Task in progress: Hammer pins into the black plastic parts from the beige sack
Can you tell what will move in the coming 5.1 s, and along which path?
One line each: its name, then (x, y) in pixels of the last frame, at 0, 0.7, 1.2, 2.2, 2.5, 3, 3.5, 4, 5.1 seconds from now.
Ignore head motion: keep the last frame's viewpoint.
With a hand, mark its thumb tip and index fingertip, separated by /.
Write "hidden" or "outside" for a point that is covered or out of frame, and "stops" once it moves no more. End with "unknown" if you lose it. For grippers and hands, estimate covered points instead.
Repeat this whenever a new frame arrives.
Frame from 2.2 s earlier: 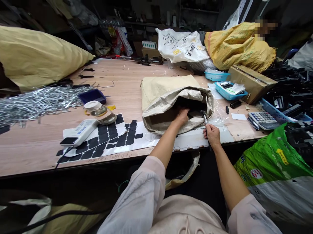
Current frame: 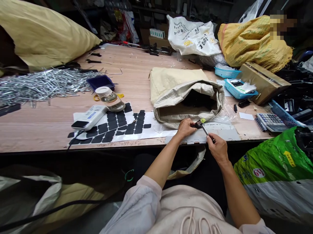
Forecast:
small hammer: (206, 131) (214, 120) (213, 120) (214, 120) (214, 121) (210, 130) (206, 131) (213, 120) (213, 120)
black plastic part: (195, 126) (198, 137) hidden hidden hidden hidden hidden hidden hidden
left hand: (195, 128)/(197, 126) (195, 140)/(195, 137) (195, 117)/(195, 116) (197, 131)/(197, 126) (195, 129)/(196, 127) (195, 127)/(196, 126) (194, 127)/(196, 126) (195, 130)/(196, 128) (196, 95)/(193, 94)
right hand: (208, 136)/(206, 134) (213, 121)/(211, 125) (213, 121)/(211, 125) (213, 121)/(211, 124) (213, 123)/(211, 125) (211, 136)/(209, 133) (208, 136)/(206, 134) (212, 122)/(210, 124) (212, 121)/(209, 125)

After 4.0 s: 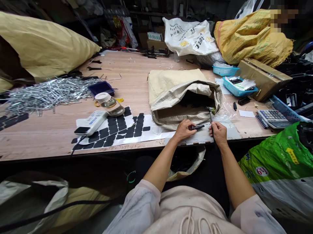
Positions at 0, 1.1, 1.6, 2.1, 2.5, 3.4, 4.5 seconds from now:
small hammer: (212, 120) (212, 120) (212, 121) (208, 129) (208, 131) (211, 122) (213, 120)
black plastic part: hidden hidden (195, 126) (194, 126) (195, 126) (194, 133) hidden
left hand: (195, 131)/(196, 128) (194, 96)/(191, 95) (195, 127)/(195, 125) (194, 129)/(195, 126) (194, 130)/(195, 126) (194, 136)/(195, 133) (195, 104)/(195, 103)
right hand: (211, 122)/(209, 124) (211, 122)/(209, 126) (211, 121)/(209, 125) (210, 133)/(209, 132) (210, 136)/(208, 134) (211, 122)/(209, 125) (212, 121)/(210, 124)

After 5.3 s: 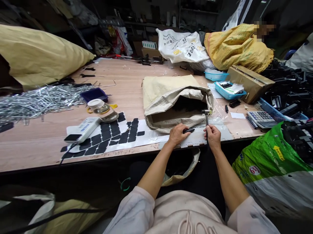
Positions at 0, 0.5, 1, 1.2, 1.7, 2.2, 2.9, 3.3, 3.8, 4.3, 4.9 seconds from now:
small hammer: (207, 124) (202, 133) (198, 133) (200, 130) (204, 123) (203, 123) (205, 122) (205, 122) (205, 127) (199, 134) (198, 132)
left hand: (189, 133)/(189, 130) (188, 131)/(189, 128) (188, 130)/(189, 128) (188, 131)/(190, 128) (190, 137)/(189, 136) (184, 154)/(186, 151) unknown
right hand: (207, 126)/(205, 127) (204, 138)/(203, 136) (201, 138)/(199, 136) (200, 134)/(199, 133) (203, 123)/(202, 125) (203, 123)/(202, 126) (205, 122)/(203, 125) (205, 122)/(203, 124) (204, 130)/(204, 131) (201, 140)/(200, 138) (198, 136)/(198, 135)

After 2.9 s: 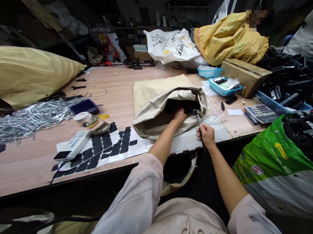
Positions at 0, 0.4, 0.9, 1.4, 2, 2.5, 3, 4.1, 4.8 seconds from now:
small hammer: (200, 124) (200, 124) (199, 129) (194, 137) (192, 135) (195, 126) (195, 126) (196, 125) (199, 127)
right hand: (199, 124)/(198, 127) (199, 124)/(198, 126) (198, 133)/(199, 134) (196, 144)/(196, 142) (193, 140)/(193, 139) (193, 128)/(194, 129) (193, 128)/(194, 130) (195, 127)/(195, 130) (197, 131)/(198, 132)

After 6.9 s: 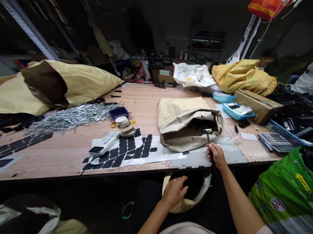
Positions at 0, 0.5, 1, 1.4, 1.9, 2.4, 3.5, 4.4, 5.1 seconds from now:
small hammer: (209, 142) (216, 143) (217, 142) (216, 143) (217, 143) (216, 144) (210, 156) (211, 142) (211, 141)
left hand: (187, 190)/(190, 184) (207, 130)/(208, 129) (204, 130)/(204, 130) (200, 158)/(200, 156) (201, 159)/(201, 155) (200, 155)/(199, 153) (198, 153)/(199, 151) (200, 160)/(199, 161) (201, 159)/(201, 160)
right hand: (209, 145)/(208, 148) (216, 143)/(214, 145) (216, 142)/(214, 145) (216, 143)/(214, 146) (216, 144)/(214, 147) (215, 143)/(214, 146) (211, 161)/(208, 152) (208, 142)/(208, 142) (208, 142)/(208, 142)

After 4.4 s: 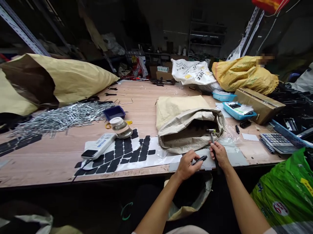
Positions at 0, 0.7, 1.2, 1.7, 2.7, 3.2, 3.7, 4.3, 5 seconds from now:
small hammer: (213, 142) (214, 142) (214, 141) (215, 141) (216, 154) (212, 154) (212, 145) (214, 143) (215, 142)
black plastic part: hidden hidden hidden hidden (201, 149) (201, 149) (202, 148) (196, 182) hidden
left hand: (202, 163)/(200, 163) (203, 162)/(203, 162) (189, 126)/(188, 122) (188, 125)/(189, 124) (200, 151)/(200, 148) (201, 151)/(201, 148) (201, 151)/(200, 149) (195, 183)/(196, 181) (188, 133)/(184, 128)
right hand: (210, 143)/(210, 143) (210, 143)/(210, 143) (211, 142)/(210, 142) (212, 142)/(211, 142) (216, 157)/(214, 149) (213, 160)/(210, 149) (212, 149)/(210, 144) (214, 144)/(211, 144) (214, 144)/(211, 145)

